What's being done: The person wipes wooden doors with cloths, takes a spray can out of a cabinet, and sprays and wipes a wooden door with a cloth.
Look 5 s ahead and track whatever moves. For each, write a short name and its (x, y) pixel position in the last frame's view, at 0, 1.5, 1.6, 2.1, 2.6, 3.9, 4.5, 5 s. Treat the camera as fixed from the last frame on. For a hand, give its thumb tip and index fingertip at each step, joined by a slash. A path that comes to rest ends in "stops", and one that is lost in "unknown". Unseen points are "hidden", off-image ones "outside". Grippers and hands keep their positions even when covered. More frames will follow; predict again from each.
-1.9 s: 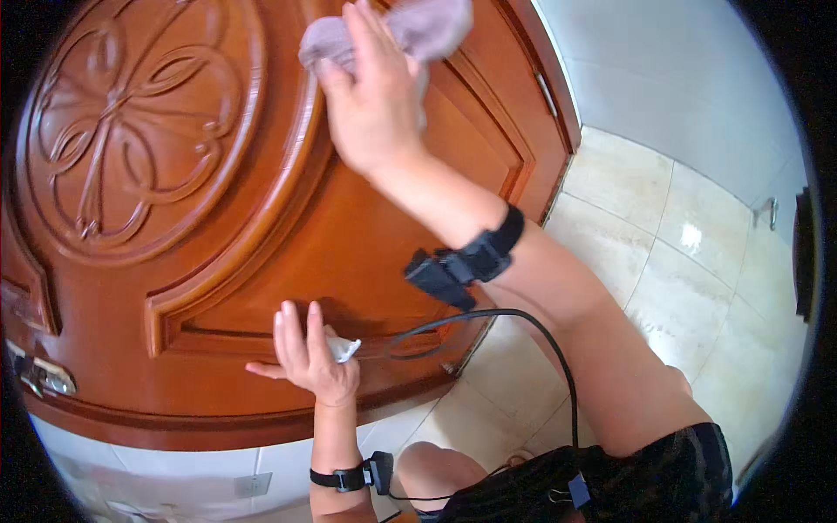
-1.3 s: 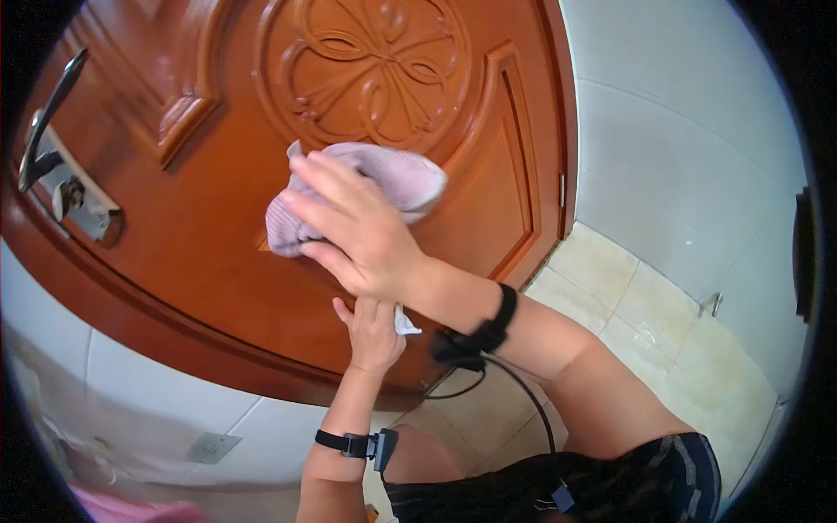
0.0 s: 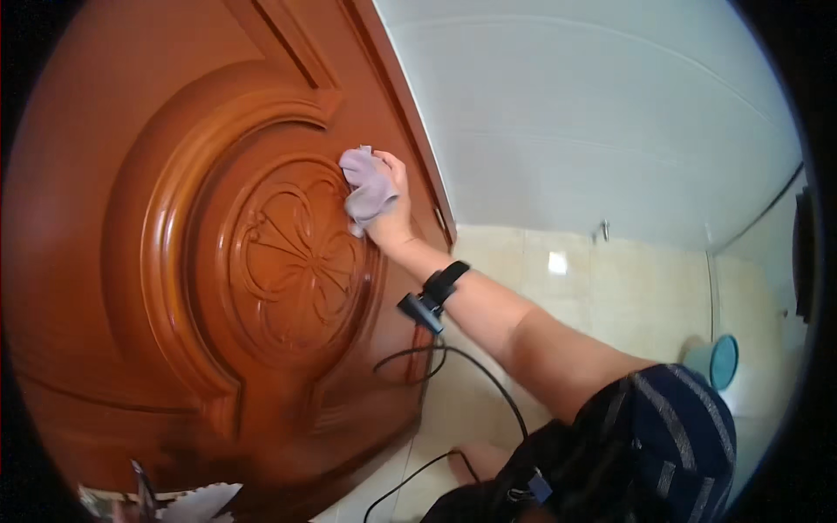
pink striped cloth: (368, 187) (372, 28) (400, 73) (447, 198) (470, 221) (419, 117) outside hidden
white cloth: (199, 505) hidden hidden (524, 361) (510, 364) hidden hidden outside
right hand: (349, 165)/(361, 143) (353, 44)/(367, 32) (372, 79)/(384, 70) (439, 202)/(436, 206) (459, 220)/(461, 218) (402, 124)/(407, 117) outside unknown

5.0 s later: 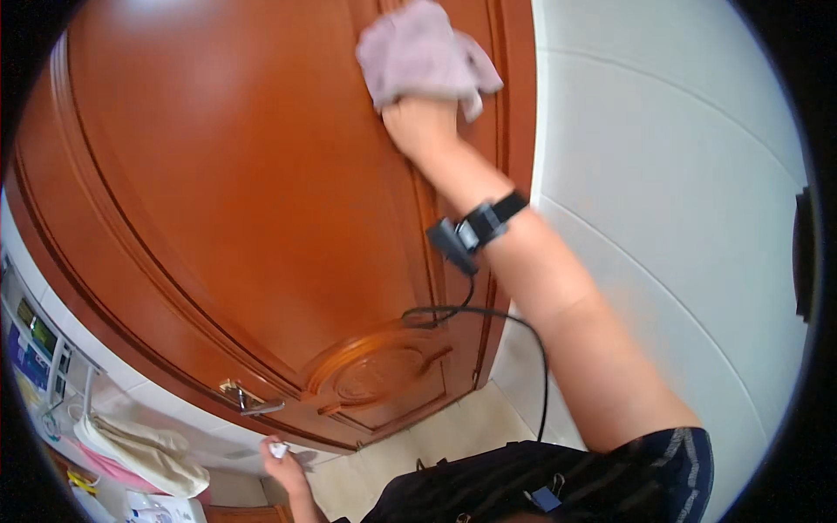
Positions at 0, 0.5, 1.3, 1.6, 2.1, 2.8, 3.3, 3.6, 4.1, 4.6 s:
pink striped cloth: (422, 59) (434, 211) (291, 317) (331, 348) (343, 361) (468, 202) (501, 201) (515, 121) outside hidden
white cloth: (277, 450) (237, 383) (250, 380) (290, 385) (327, 397) (328, 225) (105, 457) (139, 429) (205, 301) (222, 286)
left hand: (279, 446)/(277, 438) (237, 368)/(230, 362) (246, 343)/(226, 330) (296, 354)/(291, 352) (268, 344)/(272, 334) (358, 330)/(277, 231) unknown
right hand: (385, 63)/(389, 51) (429, 173)/(435, 203) (278, 297)/(276, 285) (332, 320)/(319, 318) (404, 370)/(411, 371) (483, 205)/(465, 173) (515, 202)/(508, 167) (517, 139)/(517, 104) outside unknown

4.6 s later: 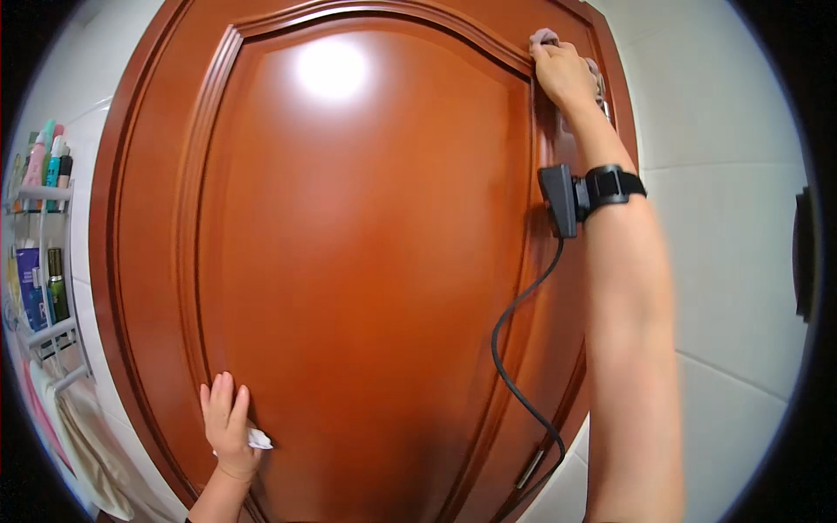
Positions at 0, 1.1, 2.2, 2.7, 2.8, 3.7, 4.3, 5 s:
pink striped cloth: (549, 42) (482, 5) (361, 31) (581, 76) (585, 79) (544, 65) (327, 48) (172, 218)
white cloth: (258, 439) (281, 469) (278, 466) (279, 466) (277, 467) (278, 459) (277, 474) (189, 447)
left hand: (257, 414)/(240, 385) (275, 445)/(283, 419) (276, 442)/(282, 417) (270, 438)/(268, 419) (267, 437)/(265, 418) (272, 432)/(267, 410) (280, 447)/(286, 429) (183, 425)/(184, 404)
right hand: (534, 44)/(540, 47) outside outside (583, 56)/(583, 54) (588, 59)/(591, 58) (504, 81)/(542, 65) (257, 94)/(268, 84) (186, 241)/(174, 224)

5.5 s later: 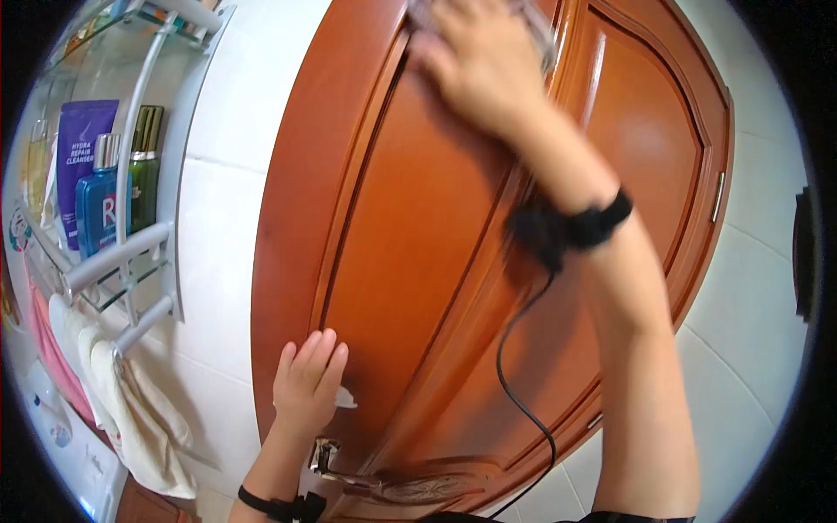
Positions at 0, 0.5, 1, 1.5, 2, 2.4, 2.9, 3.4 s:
pink striped cloth: (530, 24) (495, 41) (458, 348) (675, 100) (495, 387) (536, 453) (580, 477) (587, 497)
white cloth: (344, 397) (322, 404) (321, 401) (306, 404) (312, 404) (606, 210) (634, 280) hidden
left hand: (330, 365)/(339, 345) (301, 375)/(308, 350) (305, 374)/(313, 349) (289, 380)/(290, 352) (297, 384)/(301, 345) (620, 191)/(638, 145) (658, 312)/(678, 282) (650, 175)/(654, 136)
right hand: (426, 34)/(427, 1) (520, 59)/(510, 49) (480, 371)/(471, 368) (673, 103)/(672, 89) (501, 402)/(494, 392) (534, 467)/(541, 460) (583, 479)/(580, 476) (592, 495)/(589, 496)

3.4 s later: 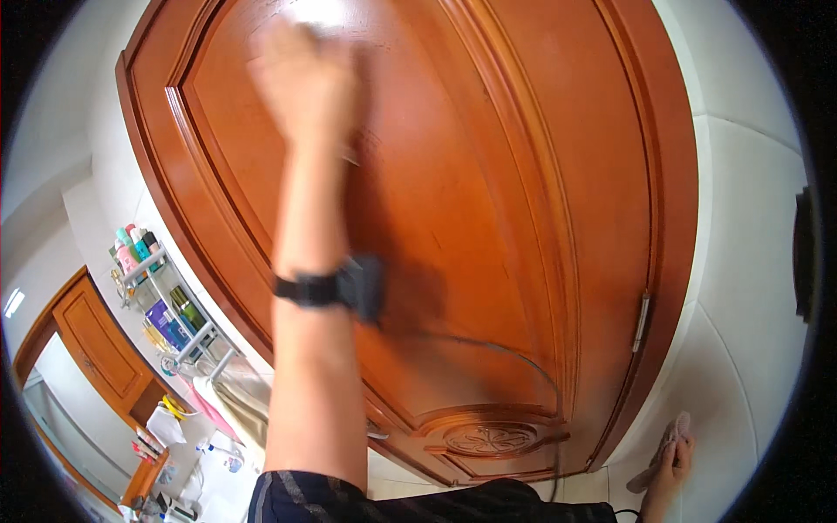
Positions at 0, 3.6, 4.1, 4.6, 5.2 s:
pink striped cloth: (668, 445) (313, 489) (324, 472) (327, 479) (316, 484)
white cloth: hidden (364, 305) (425, 379) (416, 321) (384, 405)
left hand: (349, 35)/(301, 16) (284, 484)/(295, 465) (294, 470)/(303, 453) (300, 474)/(308, 458) (293, 482)/(305, 468)
right hand: (675, 443)/(673, 442) (362, 280)/(369, 283) (416, 384)/(411, 382) (416, 322)/(397, 321) (381, 430)/(364, 408)

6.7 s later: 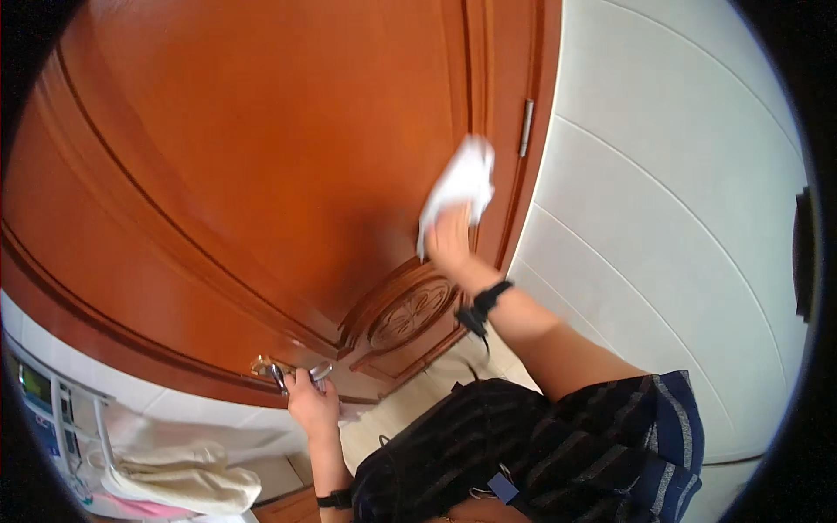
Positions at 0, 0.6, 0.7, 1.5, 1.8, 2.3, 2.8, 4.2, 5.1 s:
pink striped cloth: hidden hidden hidden hidden hidden hidden hidden (273, 374) (408, 516)
white cloth: (460, 187) outside outside hidden hidden outside (527, 69) (672, 306) (691, 286)
carved wooden door: (288, 183) (288, 183) (288, 183) (288, 183) (288, 183) (288, 183) (288, 183) (288, 216) (375, 309)
left hand: (325, 379)/(309, 375) (322, 380)/(306, 372) (326, 375)/(307, 376) (325, 373)/(305, 375) (335, 374)/(312, 373) (322, 377)/(292, 372) (323, 349)/(296, 336) (299, 338)/(287, 333) (352, 490)/(324, 476)
right hand: (425, 223)/(440, 197) outside outside unknown

